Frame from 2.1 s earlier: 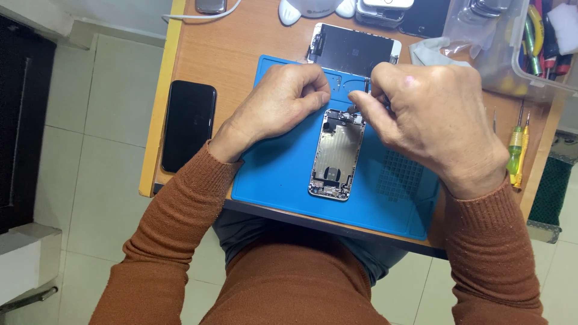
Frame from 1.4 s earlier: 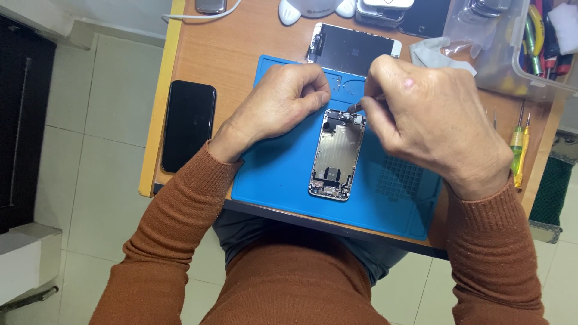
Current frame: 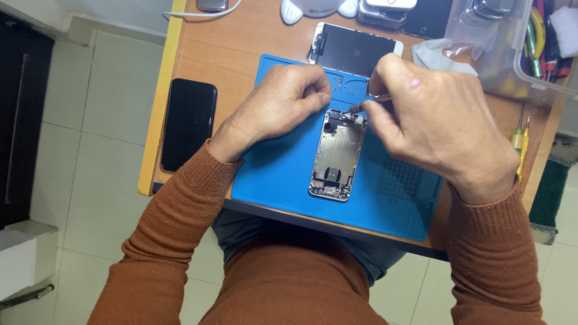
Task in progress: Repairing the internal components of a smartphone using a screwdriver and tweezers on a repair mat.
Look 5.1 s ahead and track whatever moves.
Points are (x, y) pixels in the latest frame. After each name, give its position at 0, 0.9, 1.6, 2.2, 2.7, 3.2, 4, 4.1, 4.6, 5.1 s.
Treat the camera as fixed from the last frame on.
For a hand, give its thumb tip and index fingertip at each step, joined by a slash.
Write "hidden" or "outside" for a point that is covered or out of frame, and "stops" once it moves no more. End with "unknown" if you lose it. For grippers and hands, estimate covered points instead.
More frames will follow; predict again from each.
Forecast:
brown precision screwdriver: (363, 106) (358, 110) (354, 111) (353, 111) (402, 139) (397, 170) hidden hidden hidden hidden
left hand: (327, 98)/(324, 104) (325, 110)/(328, 108) (324, 110)/(330, 109) (323, 110)/(327, 109) (327, 109)/(327, 109) (323, 110)/(325, 108) (322, 105)/(326, 109) (324, 105)/(328, 109) (337, 119)/(339, 126) (341, 122)/(342, 129)
right hand: (371, 102)/(389, 85) (365, 95)/(401, 107) (370, 111)/(369, 109) (351, 100)/(392, 98) (401, 137)/(411, 142) (394, 178)/(397, 165) (369, 142)/(379, 157) (370, 138)/(379, 156) stops

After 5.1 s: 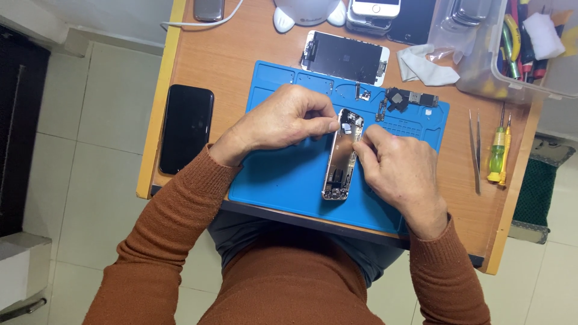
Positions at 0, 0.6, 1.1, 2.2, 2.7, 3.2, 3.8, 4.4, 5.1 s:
brown precision screwdriver: hidden hidden (389, 164) (402, 82) (393, 89) stops
left hand: (335, 124)/(336, 130) (320, 117)/(317, 125) (325, 112)/(317, 111) (320, 112)/(319, 113) (302, 85)/(304, 87) (315, 93)/(326, 86) (313, 96)/(323, 91) (314, 98)/(318, 92) (300, 53)/(304, 59)
right hand: (364, 138)/(369, 154) (361, 141)/(368, 157) (382, 179)/(405, 173) (395, 77)/(409, 78) (398, 78)/(404, 84) (400, 77)/(407, 88) stops

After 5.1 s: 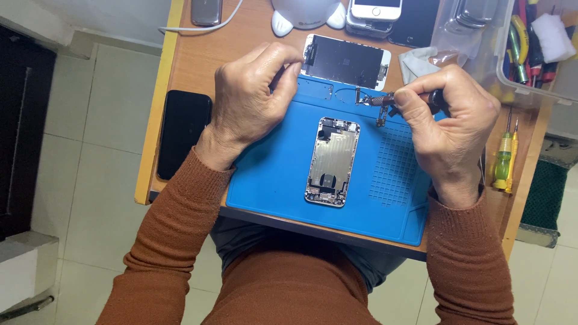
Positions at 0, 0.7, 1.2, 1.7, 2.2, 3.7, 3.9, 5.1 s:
brown precision screwdriver: (393, 100) (372, 113) (361, 116) (350, 118) (353, 115) (355, 111) stops
left hand: (294, 61)/(299, 67) (320, 120)/(319, 116) (318, 119)/(318, 115) stops
right hand: (399, 85)/(406, 98) (371, 102)/(381, 109) (359, 107)/(371, 114) (350, 110)/(368, 117) (359, 106)/(354, 78) (353, 108)/(356, 83) (366, 103)/(361, 79) (356, 106)/(358, 83)

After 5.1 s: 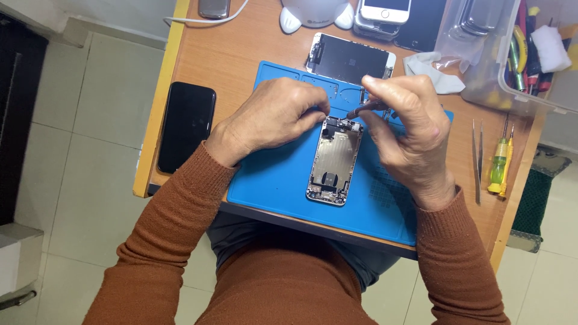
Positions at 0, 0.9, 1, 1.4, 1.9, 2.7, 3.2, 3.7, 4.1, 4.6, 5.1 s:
brown precision screwdriver: (366, 108) (367, 109) (370, 107) (371, 107) (369, 108) (389, 97) (392, 84) (383, 88) (378, 89) (379, 89) (394, 90)
left hand: (321, 113)/(322, 113) (321, 112)/(321, 111) (322, 112)/(321, 111) (322, 112)/(321, 111) (321, 112)/(321, 111) (324, 108)/(321, 107) (327, 98)/(326, 98) (315, 95)/(319, 94) (318, 96)/(325, 93) (320, 100)/(332, 96) (322, 101)/(331, 95)
right hand: (364, 106)/(369, 83) (369, 103)/(369, 84) (374, 103)/(379, 74) (376, 104)/(373, 78) (370, 108)/(369, 80) (392, 93)/(402, 74) (402, 80)/(420, 62) (390, 86)/(404, 70) (387, 87)/(396, 74) (387, 87)/(395, 74) (402, 86)/(411, 66)

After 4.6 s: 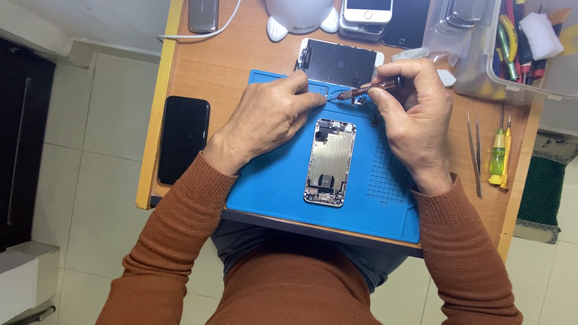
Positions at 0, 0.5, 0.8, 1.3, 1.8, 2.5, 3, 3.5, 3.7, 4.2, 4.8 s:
brown precision screwdriver: (366, 89) (380, 89) (380, 88) (381, 88) (383, 86) (376, 88) stops
left hand: (310, 103)/(322, 99) (313, 104)/(320, 98) (314, 104)/(319, 95) (312, 103)/(312, 98) (310, 102)/(310, 100) (308, 100)/(308, 100) (307, 99)/(309, 100) (307, 99)/(309, 100) (306, 99)/(308, 100) (315, 100)/(319, 99) (329, 101)/(335, 98)
right hand: (373, 86)/(380, 73) (388, 85)/(394, 65) (386, 85)/(391, 65) (387, 83)/(394, 65) (392, 82)/(398, 63) (382, 82)/(393, 67) (382, 81)/(395, 69) (381, 80)/(397, 68) (383, 80)/(396, 70) (385, 84)/(390, 68) (383, 84)/(387, 70)

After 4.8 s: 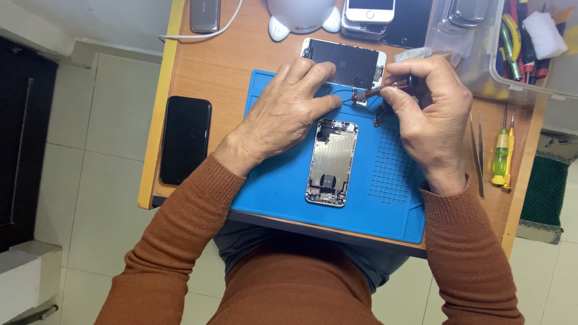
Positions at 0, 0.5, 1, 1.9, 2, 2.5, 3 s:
brown precision screwdriver: (379, 89) (393, 82) (384, 82) (384, 84) (384, 84) (379, 85) (376, 85)
left hand: (331, 101)/(337, 98) (311, 96)/(327, 99) (307, 82)/(309, 83) (319, 92)/(327, 85) (313, 88)/(324, 84) (296, 73)/(304, 77) (304, 77)/(304, 86)
right hand: (385, 84)/(389, 70) (399, 76)/(411, 63) (388, 80)/(399, 72) (386, 81)/(396, 74) (387, 81)/(397, 75) (382, 82)/(392, 77) (378, 83)/(387, 79)

